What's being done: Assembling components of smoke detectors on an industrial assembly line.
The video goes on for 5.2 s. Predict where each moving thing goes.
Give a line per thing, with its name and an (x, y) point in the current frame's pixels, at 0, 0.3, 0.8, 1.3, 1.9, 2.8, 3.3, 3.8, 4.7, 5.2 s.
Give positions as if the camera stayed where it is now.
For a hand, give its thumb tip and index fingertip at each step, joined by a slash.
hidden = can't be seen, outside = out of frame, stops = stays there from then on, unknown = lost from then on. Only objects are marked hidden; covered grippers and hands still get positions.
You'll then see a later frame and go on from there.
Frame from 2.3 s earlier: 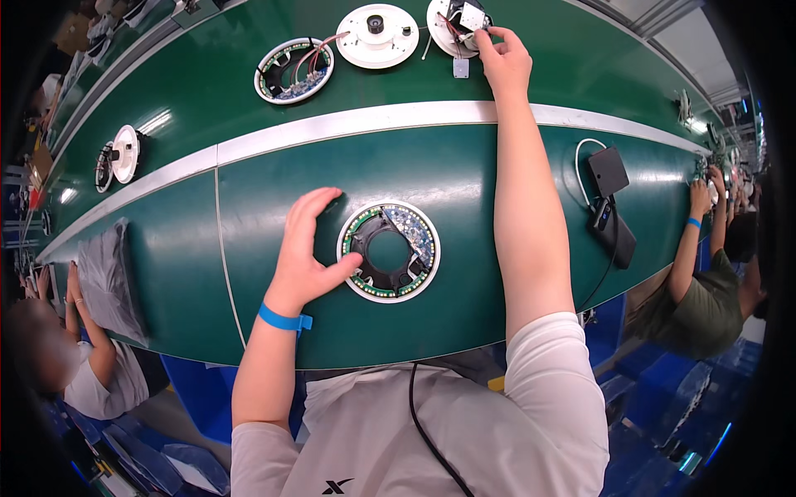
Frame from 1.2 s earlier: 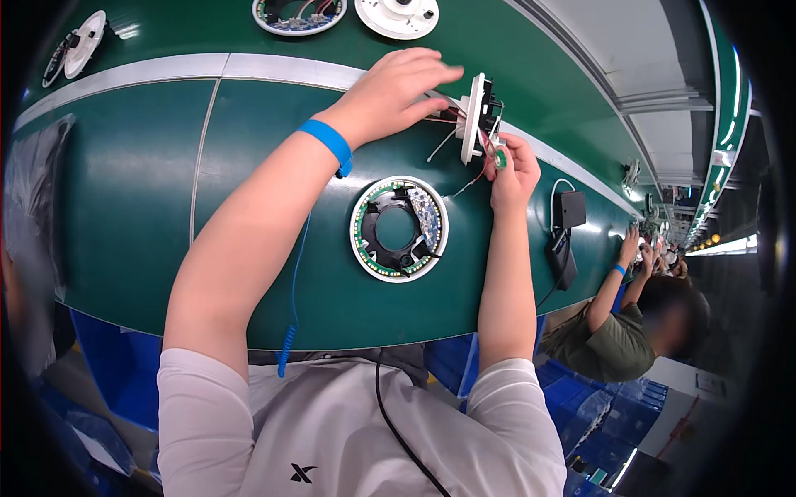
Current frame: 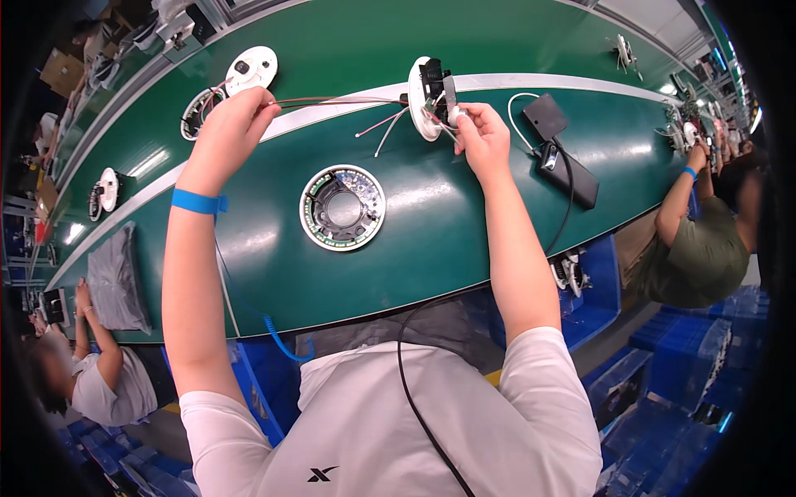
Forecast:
ring-shaped detector housing with circuit board: (342, 207) (342, 207) (342, 207) (342, 207) (342, 207) (381, 194) (404, 211) (406, 210) (403, 211) (399, 209)
white round detector cover with wires: (429, 98) (429, 100) (431, 94) (458, 164) (449, 192) stops
left hand: (276, 108)/(266, 108) (264, 119)/(261, 129) (245, 120)/(253, 131) (374, 298)/(367, 299) (333, 231)/(291, 191) (365, 208)/(357, 162) (390, 225)/(378, 177) (395, 225)/(381, 177) (390, 221)/(376, 170) (385, 205)/(368, 154)
right hand: (459, 116)/(456, 107) (453, 113)/(449, 107) (446, 113)/(445, 104) (474, 155)/(473, 142) (452, 149)/(454, 133) (444, 171)/(448, 179) (437, 178)/(450, 182) (439, 180)/(449, 180) (453, 213)/(439, 205) (385, 189)/(373, 176)

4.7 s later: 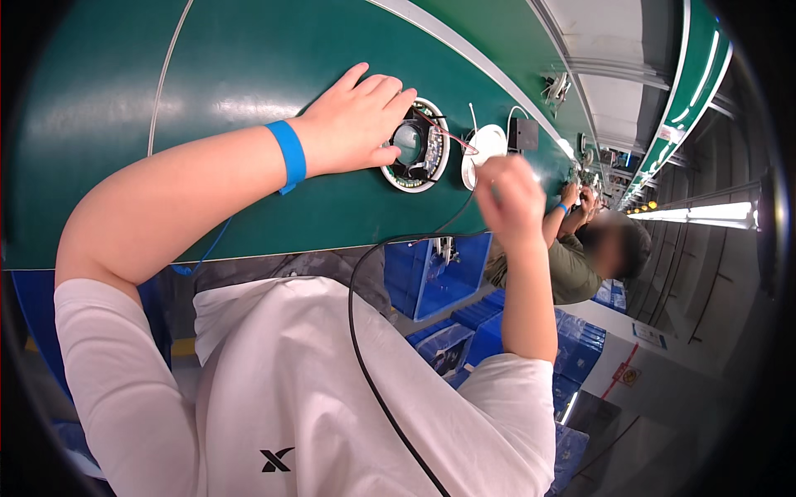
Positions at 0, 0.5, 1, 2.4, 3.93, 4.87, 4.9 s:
left hand: (387, 146)/(409, 92) (395, 130)/(410, 72) (396, 112)/(419, 62) (390, 160)/(411, 108) (396, 168)/(409, 116) stops
right hand: (478, 178)/(480, 167) (434, 123)/(440, 107) (468, 93)/(468, 93) (446, 146)/(452, 147) (451, 144)/(456, 150) (441, 143)/(448, 150) (440, 143)/(447, 149)

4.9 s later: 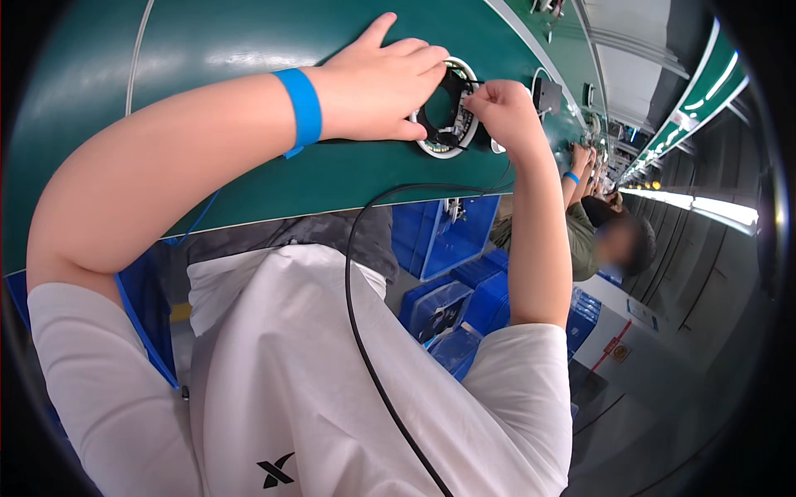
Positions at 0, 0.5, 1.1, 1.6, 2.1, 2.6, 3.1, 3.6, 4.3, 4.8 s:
left hand: (413, 123)/(435, 66) (402, 120)/(437, 60) (384, 118)/(429, 61) (458, 152)/(484, 137) (460, 97)/(477, 81) (441, 107)/(472, 82) (415, 141)/(458, 57) (425, 152)/(462, 67) (425, 149)/(465, 66) (420, 148)/(461, 66)
right hand: (466, 101)/(472, 109) (451, 169)/(459, 172) (521, 119)/(523, 113) (517, 100)/(510, 100) (534, 114)/(526, 110) (458, 105)/(454, 104) (461, 120)/(461, 124) (466, 129)/(469, 131) (471, 126)/(471, 130) (467, 122)/(477, 133)

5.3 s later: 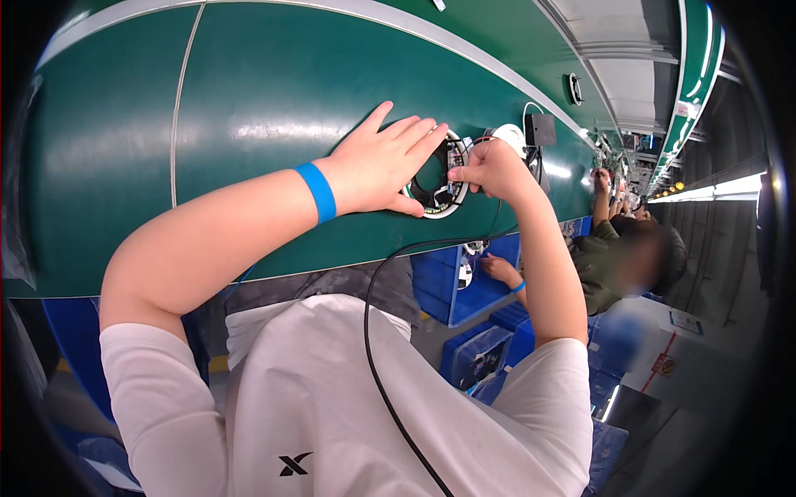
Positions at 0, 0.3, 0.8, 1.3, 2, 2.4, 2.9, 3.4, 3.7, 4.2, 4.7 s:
white round detector cover with wires: outside outside outside outside (413, 19) (488, 90) (491, 209) (554, 276) (514, 281) (476, 265) (467, 262)
left hand: (416, 205)/(441, 126) (417, 209)/(439, 128) (427, 200)/(448, 123) outside outside (357, 37)/(349, 36) (384, 128)/(389, 124) (351, 76)/(373, 38) (332, 56)/(351, 20) (299, 71)/(313, 41) (341, 92)/(332, 39)
right hand: (450, 175)/(478, 180) (466, 182)/(477, 160) outside outside outside (522, 34)/(500, 61) (557, 184)/(537, 190) (587, 295)/(578, 287) (530, 292)/(522, 289) (480, 271)/(473, 274) (461, 269)/(458, 272)

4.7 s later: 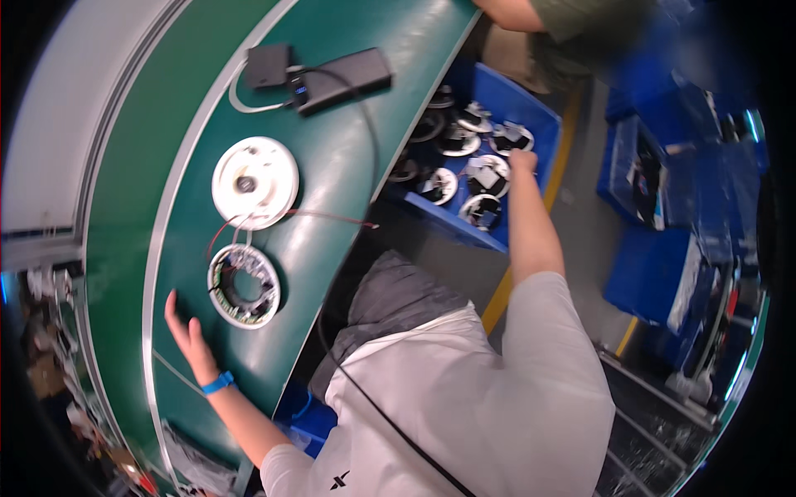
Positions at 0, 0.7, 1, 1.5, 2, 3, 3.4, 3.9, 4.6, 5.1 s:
left hand: (194, 318)/(173, 293) (277, 299)/(221, 247) (277, 296)/(225, 248) (279, 294)/(225, 248) (288, 301)/(223, 248) (285, 293)/(223, 245) unknown
right hand: (514, 153)/(518, 155) (407, 161)/(396, 154) (349, 206)/(343, 200) (394, 200)/(401, 192) (281, 238)/(291, 233) (283, 235)/(276, 238) (281, 240)/(270, 246) (278, 243)/(270, 247) (278, 236)/(284, 231) (316, 154)/(323, 121)

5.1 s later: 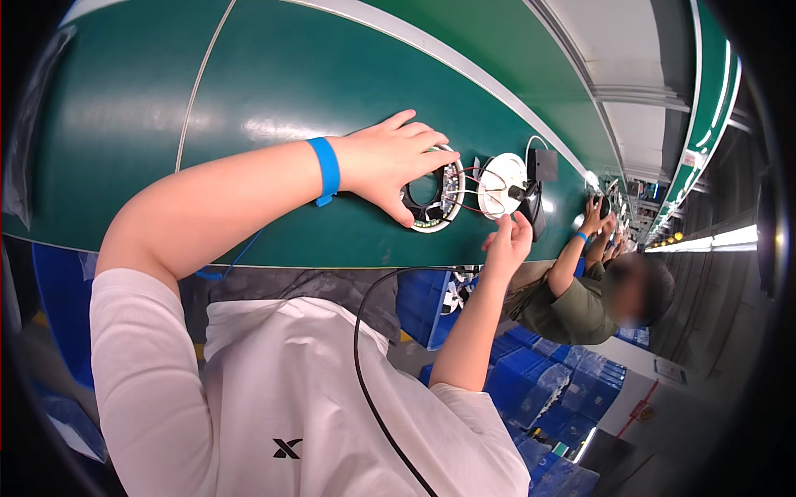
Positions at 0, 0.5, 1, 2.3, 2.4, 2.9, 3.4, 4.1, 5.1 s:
ring-shaped detector housing with circuit board: (430, 188) (424, 180) (421, 118) (430, 5) (429, 3) outside outside outside outside
white round detector cover with wires: (502, 186) (500, 173) (499, 89) (501, 14) (502, 12) (481, 7) (469, 8) (469, 7) outside
left hand: (404, 215)/(454, 155) (392, 214)/(446, 144) (400, 158)/(423, 69) (414, 23)/outside (413, 20)/outside (411, 4)/outside outside outside outside
right hand: (506, 215)/(515, 209) (498, 196)/(492, 195) (492, 111)/(489, 109) (512, 34)/(512, 30) (511, 33)/(515, 32) (492, 19)/(487, 16) (476, 9)/(471, 1) (477, 8)/outside outside

